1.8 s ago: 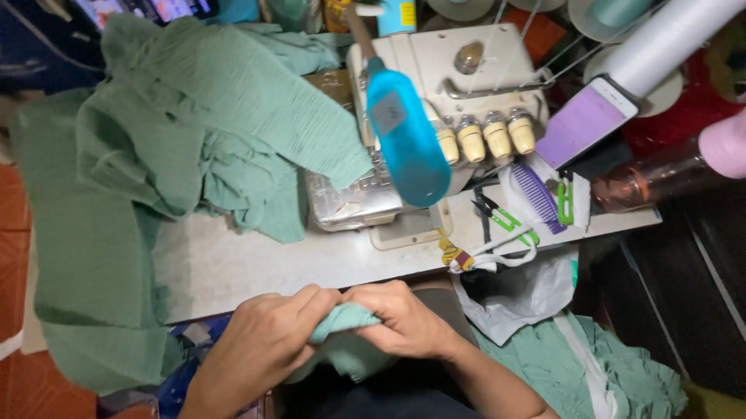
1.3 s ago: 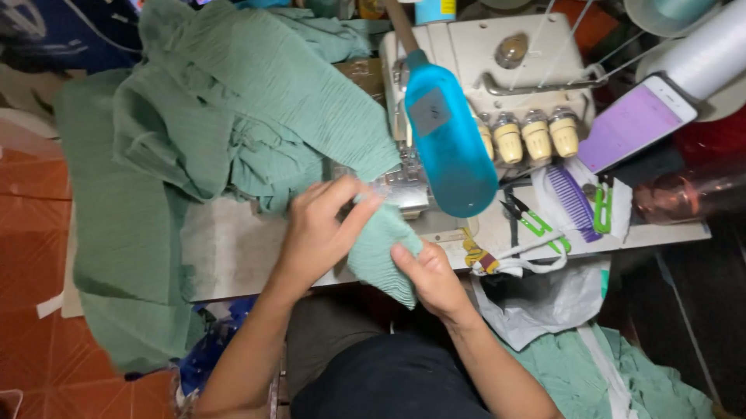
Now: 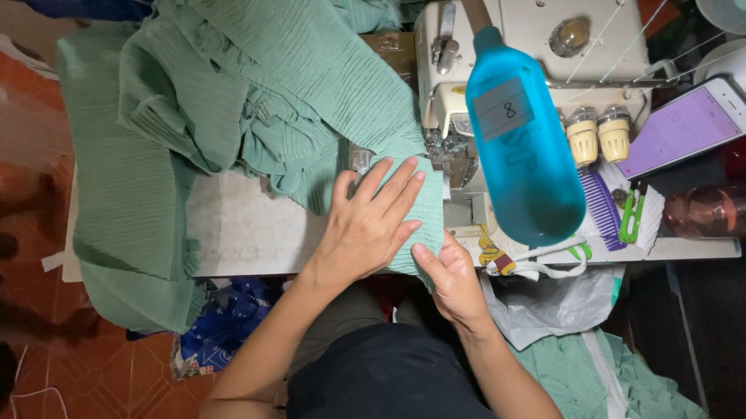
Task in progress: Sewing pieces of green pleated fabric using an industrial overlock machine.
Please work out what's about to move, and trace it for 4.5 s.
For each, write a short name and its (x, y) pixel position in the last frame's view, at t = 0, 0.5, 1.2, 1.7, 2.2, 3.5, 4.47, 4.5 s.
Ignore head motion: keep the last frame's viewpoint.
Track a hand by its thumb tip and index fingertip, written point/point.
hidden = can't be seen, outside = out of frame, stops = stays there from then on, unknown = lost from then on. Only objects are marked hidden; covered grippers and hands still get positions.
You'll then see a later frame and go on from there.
green pleated fabric strip: (414, 221) (408, 218) (397, 190) (392, 158) (370, 105) (327, 59) stops
green pleated fabric strip: (122, 192) (122, 192) (122, 192) (122, 192) (122, 192) (122, 192) (200, 201) (213, 198)
left hand: (420, 221)/(423, 174) (414, 188)/(423, 144) (396, 88)/(385, 41) (347, 12)/(336, 12) outside (142, 213)/(121, 199) (277, 277)/(269, 288) (306, 281)/(293, 290)
right hand: (415, 241)/(408, 218) (414, 245)/(417, 223) (405, 267)/(435, 228) (413, 264)/(436, 229) (409, 240)/(433, 203) (527, 160)/(506, 185) (423, 245)/(422, 220) (410, 254)/(402, 228)

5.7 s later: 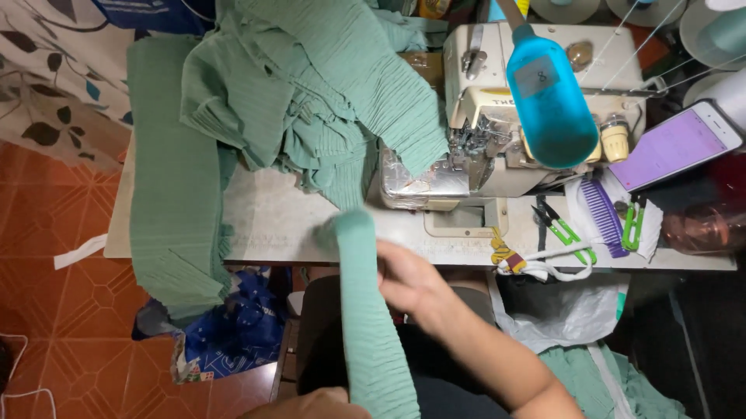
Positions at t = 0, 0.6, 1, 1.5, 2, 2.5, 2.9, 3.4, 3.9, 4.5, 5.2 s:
green pleated fabric strip: (371, 326) (397, 288) (393, 320) (434, 212) (441, 212) (445, 204) (434, 191) (427, 169) (419, 147) (393, 96) (350, 73)
right hand: (352, 248)/(350, 251) (397, 283)/(397, 276) (411, 310)/(418, 317) (430, 261)/(423, 239) (431, 267)/(421, 248) (430, 261)/(429, 240) (429, 258)/(431, 238) (429, 263)/(463, 230) (437, 252)/(461, 221) (445, 215)/(460, 187) (442, 201)/(454, 168)

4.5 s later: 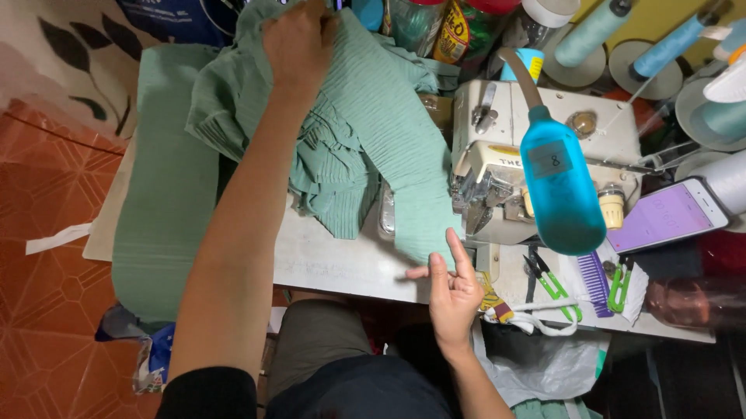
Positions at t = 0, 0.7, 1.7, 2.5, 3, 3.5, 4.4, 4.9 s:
green pleated fabric strip: (396, 134) (355, 106) (343, 90) stops
green pleated fabric strip: (167, 180) (167, 180) (167, 180) (172, 173) (183, 164) (422, 346) (424, 257) (425, 243)
left hand: (330, 17)/(323, 23) (266, 6)/(262, 17) (232, 234)/(215, 222) (191, 269)/(169, 253) (243, 251)/(227, 243) (410, 337)/(427, 328) (438, 196)/(427, 198) (444, 218)/(449, 176)
right hand: (435, 258)/(452, 230) (433, 243)/(448, 212) (564, 216)/(567, 217) (460, 264)/(456, 269) (406, 297)/(403, 291) (395, 358)/(401, 348) (425, 296)/(419, 277) (420, 297)/(417, 278)

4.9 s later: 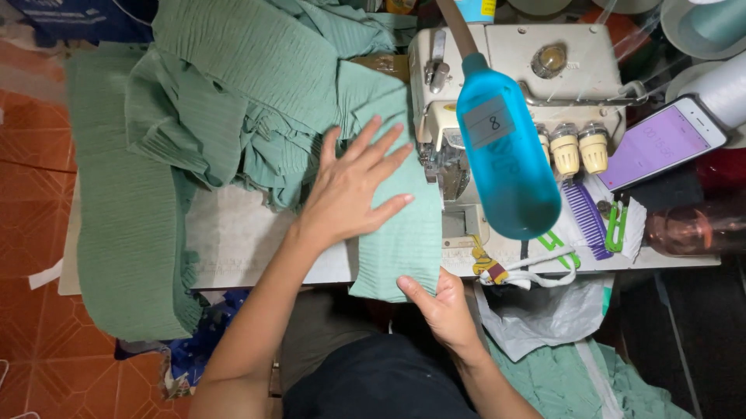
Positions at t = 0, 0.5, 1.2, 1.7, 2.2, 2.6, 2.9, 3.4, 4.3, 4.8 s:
green pleated fabric strip: (402, 221) (393, 186) (387, 157) (345, 95) (316, 86) (296, 75) stops
green pleated fabric strip: (126, 204) (126, 204) (126, 204) (126, 204) (126, 204) (126, 204) (126, 204) (122, 209) (144, 270) (325, 242)
translucent water bottle with pink lid: (702, 228) (702, 228) (702, 228) (702, 228) (702, 228) (702, 228) outside outside (723, 194) (695, 203)
left hand: (411, 195)/(410, 149) (389, 123)/(377, 77) (320, 17)/(313, 24) outside outside (196, 196)/(187, 177) (173, 263)/(152, 256) (151, 286)/(145, 274) (226, 383)/(244, 364) (367, 413)/(374, 386)
right hand: (402, 280)/(398, 260) (400, 283)/(416, 248) (407, 278)/(428, 242) (413, 232)/(427, 197) (459, 240)/(459, 216) (682, 238)/outside (664, 229)/(742, 242) (657, 213)/(738, 219) (200, 241)/(181, 263) (329, 191)/(320, 174)

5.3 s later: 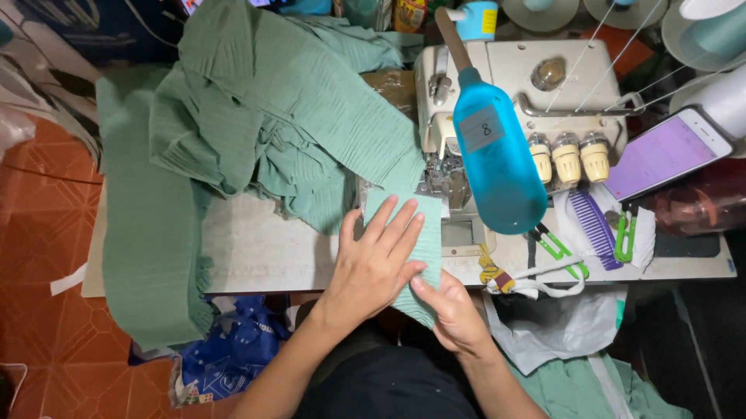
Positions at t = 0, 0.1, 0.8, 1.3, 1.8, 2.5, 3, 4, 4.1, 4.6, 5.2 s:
green pleated fabric strip: (408, 250) (409, 245) (411, 217) (396, 191) (396, 175) (363, 127) (324, 106) (318, 90) stops
green pleated fabric strip: (149, 215) (149, 215) (149, 215) (149, 215) (149, 215) (149, 215) (149, 215) (152, 208) (154, 198) (226, 225) (403, 256)
left hand: (426, 258)/(422, 215) (426, 249)/(423, 207) (419, 194)/(417, 157) (404, 129)/(392, 91) (368, 63)/(359, 63) (248, 14)/(251, 12) (192, 30)/(195, 47) (182, 321)/(160, 324) (179, 320)/(159, 323) (252, 340)/(266, 335) (397, 193)/(391, 184)
right hand: (416, 280)/(404, 261) (417, 276)/(406, 254) (415, 276)/(420, 247) (409, 281)/(447, 241) (413, 279)/(436, 245) (417, 241)/(436, 206) (409, 230)/(428, 191) (359, 297)/(345, 285) (361, 296)/(347, 286) (294, 332)/(278, 295) (406, 240)/(398, 219)

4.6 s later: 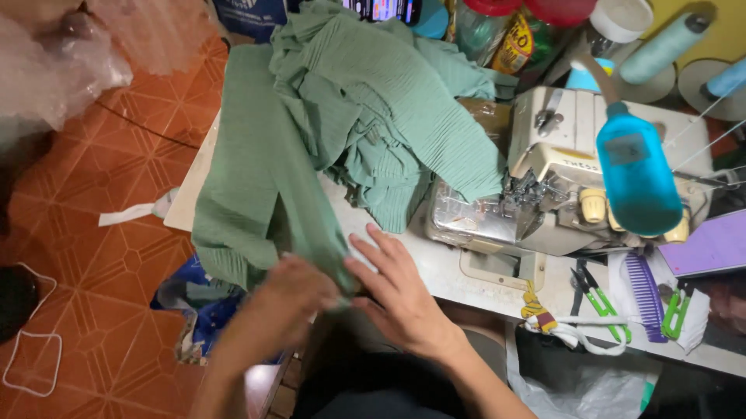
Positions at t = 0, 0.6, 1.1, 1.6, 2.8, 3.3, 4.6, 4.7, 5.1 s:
green pleated fabric strip: (301, 198) (448, 270) (465, 258) (470, 248) (464, 208) (460, 165) (422, 126) stops
left hand: (311, 298)/(325, 297) (480, 203)/(476, 194) (488, 264)/(499, 231) (491, 237)/(506, 210) (469, 100)/(452, 97) (416, 30)/(411, 38) (278, 214)/(265, 172) (264, 246)/(255, 206) (259, 243)/(247, 246)
right hand: (354, 300)/(356, 262) (465, 251)/(461, 231) (469, 275)/(466, 251) (474, 273)/(479, 254) (471, 289)/(505, 264) (475, 277)/(501, 253) (474, 262)/(473, 239) (465, 261)/(459, 242) (383, 265)/(355, 258)

